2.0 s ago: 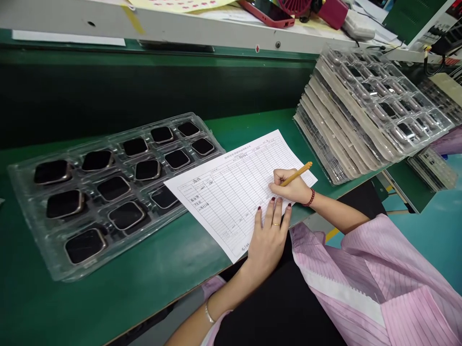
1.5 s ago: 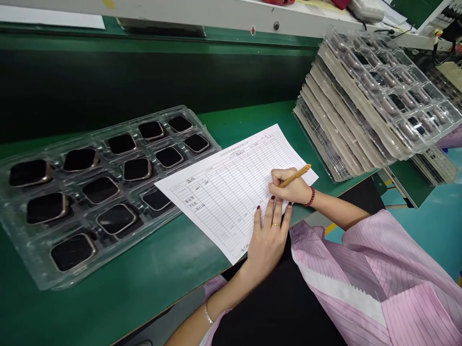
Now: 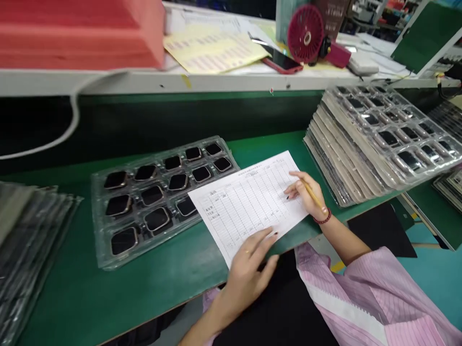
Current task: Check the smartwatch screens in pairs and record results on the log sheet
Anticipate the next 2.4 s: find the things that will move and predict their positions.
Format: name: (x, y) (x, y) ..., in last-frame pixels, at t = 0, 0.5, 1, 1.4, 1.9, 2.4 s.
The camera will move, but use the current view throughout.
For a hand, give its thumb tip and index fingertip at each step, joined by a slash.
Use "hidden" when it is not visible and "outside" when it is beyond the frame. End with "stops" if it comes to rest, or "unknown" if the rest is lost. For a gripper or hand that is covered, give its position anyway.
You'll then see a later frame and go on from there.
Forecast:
white paper log sheet: (249, 205) (267, 217) (238, 181) outside (216, 28) (193, 31)
yellow pen: (313, 194) (298, 210) (286, 198) (372, 74) (257, 17) outside
left hand: (268, 249)/(273, 235) (245, 240)/(248, 226) (192, 274)/(233, 236) (192, 246)/(186, 215) unknown
right hand: (294, 181)/(288, 175) (285, 204)/(279, 190) (262, 200)/(261, 185) (335, 35)/(333, 16) outside/(252, 2) outside

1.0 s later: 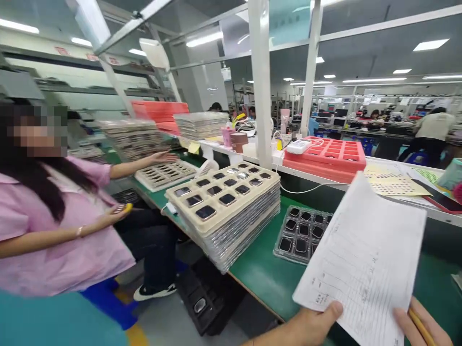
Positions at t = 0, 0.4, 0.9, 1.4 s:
white paper log sheet: (368, 264) outside (388, 172) (376, 174)
yellow pen: (422, 329) outside (423, 174) (387, 158)
left hand: (342, 303)/(356, 307) (319, 284)/(313, 258) unknown
right hand: (388, 301)/(386, 285) outside (417, 167)/(422, 167) (385, 156)/(380, 156)

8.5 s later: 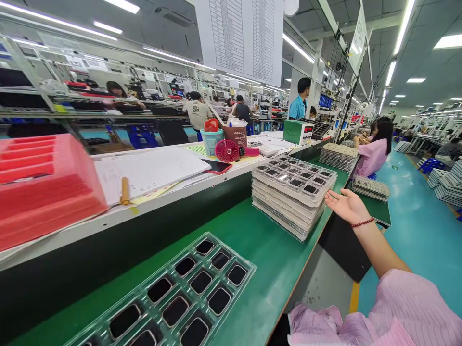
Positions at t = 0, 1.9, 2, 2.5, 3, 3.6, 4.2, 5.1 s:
clear plastic tray of smartwatches: (295, 177) (237, 299) (233, 312) (175, 315) (191, 310) (184, 298) stops
square smartwatch: hidden outside outside outside outside (85, 321) (123, 274) (141, 275)
square smartwatch: hidden (100, 326) (100, 326) (100, 326) (100, 326) (123, 296) (143, 241) (165, 254)
right hand: (338, 192)/(330, 188) (293, 239)/(285, 240) (278, 245)/(270, 243) (220, 243)/(219, 247) (233, 241)/(235, 248) (120, 301)/(131, 289) (182, 231)/(158, 230) (179, 256)/(167, 252)

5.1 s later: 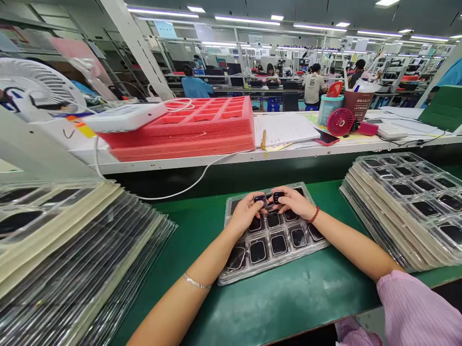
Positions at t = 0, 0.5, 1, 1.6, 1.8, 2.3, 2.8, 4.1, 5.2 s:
right hand: (277, 200)/(271, 192) (277, 204)/(271, 196) (274, 204)/(269, 199) (274, 203)/(270, 198) (274, 199)/(270, 199) (278, 204)/(270, 198) (280, 210)/(267, 199) (277, 204)/(269, 199) (277, 205)/(268, 201)

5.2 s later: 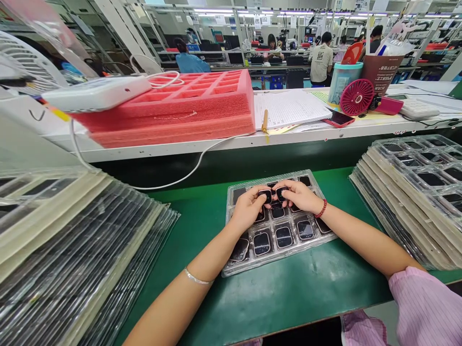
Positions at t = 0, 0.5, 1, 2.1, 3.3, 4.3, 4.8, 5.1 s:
left hand: (269, 195)/(271, 190) (268, 198)/(267, 187) (268, 200)/(266, 185) (264, 204)/(267, 185) (268, 198)/(267, 185) (266, 189)/(268, 186) (270, 195)/(269, 187) (270, 194)/(269, 192)

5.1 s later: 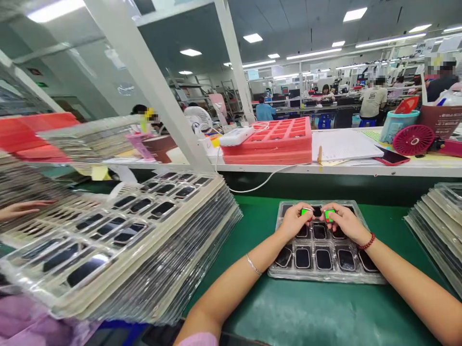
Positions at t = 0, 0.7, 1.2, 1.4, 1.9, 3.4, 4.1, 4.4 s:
left hand: (315, 212)/(313, 211) (313, 217)/(312, 206) (314, 216)/(312, 203) (313, 215)/(312, 203) (312, 215)/(312, 199) (315, 215)/(310, 198) (315, 215)/(309, 201) (315, 218)/(313, 203)
right hand: (323, 213)/(320, 211) (325, 218)/(319, 203) (325, 216)/(320, 207) (325, 214)/(320, 208) (326, 217)/(319, 204) (323, 217)/(322, 197) (326, 214)/(323, 201) (324, 217)/(321, 206)

